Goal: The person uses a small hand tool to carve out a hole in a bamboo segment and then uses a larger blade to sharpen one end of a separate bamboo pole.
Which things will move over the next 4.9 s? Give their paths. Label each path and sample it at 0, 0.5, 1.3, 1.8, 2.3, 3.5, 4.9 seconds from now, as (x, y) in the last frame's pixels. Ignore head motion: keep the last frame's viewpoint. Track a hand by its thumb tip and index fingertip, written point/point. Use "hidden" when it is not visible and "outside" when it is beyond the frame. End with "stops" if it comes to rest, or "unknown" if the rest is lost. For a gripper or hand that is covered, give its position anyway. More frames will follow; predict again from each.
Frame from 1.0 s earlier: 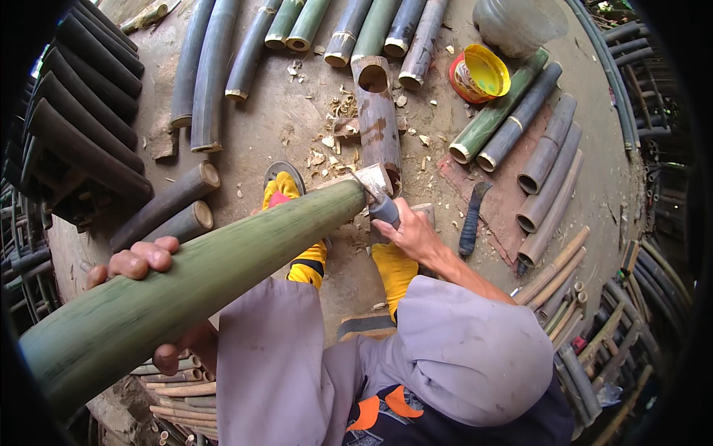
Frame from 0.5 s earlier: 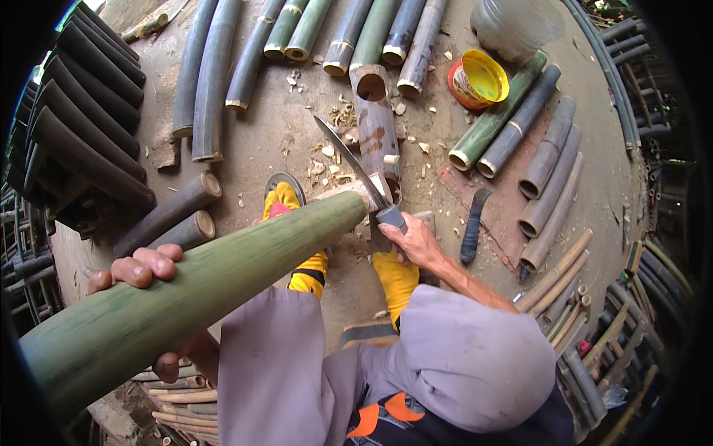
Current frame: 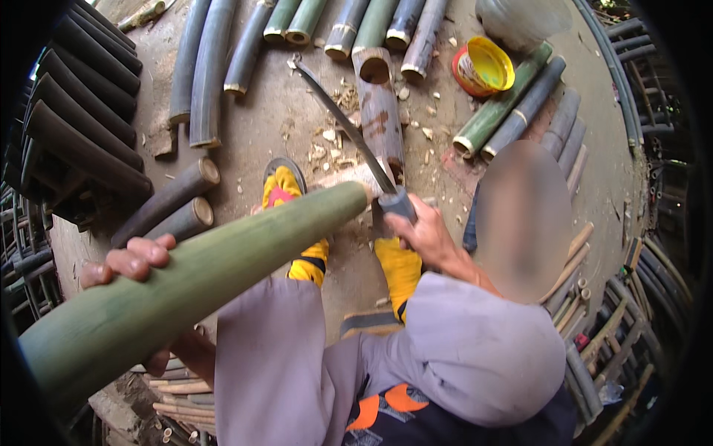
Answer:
large green bamboo pole: (195, 279) (194, 256) (194, 278) (189, 247) (157, 234) (196, 242) (200, 250)
machete with grey handle: (356, 139) (368, 122) (353, 130) (451, 62) (430, 125) (360, 151) (377, 126)
left hand: (176, 382)/(100, 266) (118, 319)/(86, 249) (148, 363)/(76, 265) (128, 303)/(94, 221) (112, 275)/(104, 193) (94, 299)/(104, 223) (102, 281)/(95, 239)
right hand: (387, 228)/(396, 218) (393, 230)/(402, 203) (391, 224)/(399, 209) (479, 186)/(479, 167) (484, 232)/(494, 200) (380, 220)/(396, 203) (389, 239)/(403, 208)

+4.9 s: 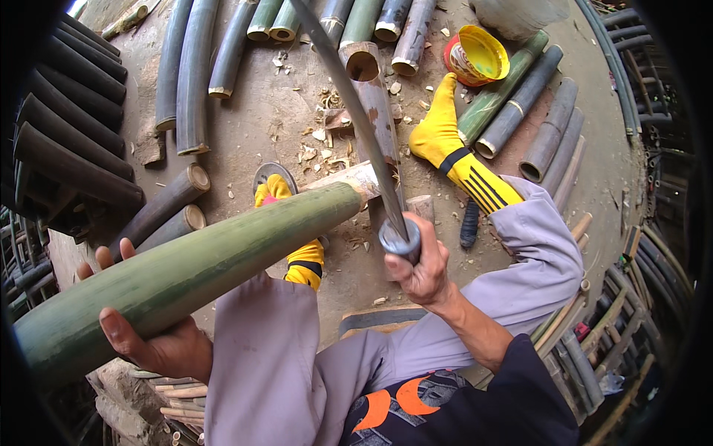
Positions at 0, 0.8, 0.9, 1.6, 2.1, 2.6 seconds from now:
large green bamboo pole: (189, 271) (190, 278) (195, 270) (187, 294) (211, 265) (206, 245)
machete with grey handle: (364, 128) (378, 121) (377, 212) (324, 115) (395, 98) (394, 127)
left hand: (97, 313)/(87, 267) (107, 325)/(99, 275) (108, 322)/(100, 272) (117, 339)/(110, 299) (113, 314)/(115, 272) (90, 301)/(93, 252)
right hand: (381, 245)/(395, 212) (382, 245)/(394, 213) (376, 238)/(389, 213) (375, 178)/(382, 154) (415, 186)/(433, 159) (401, 241)/(421, 211)

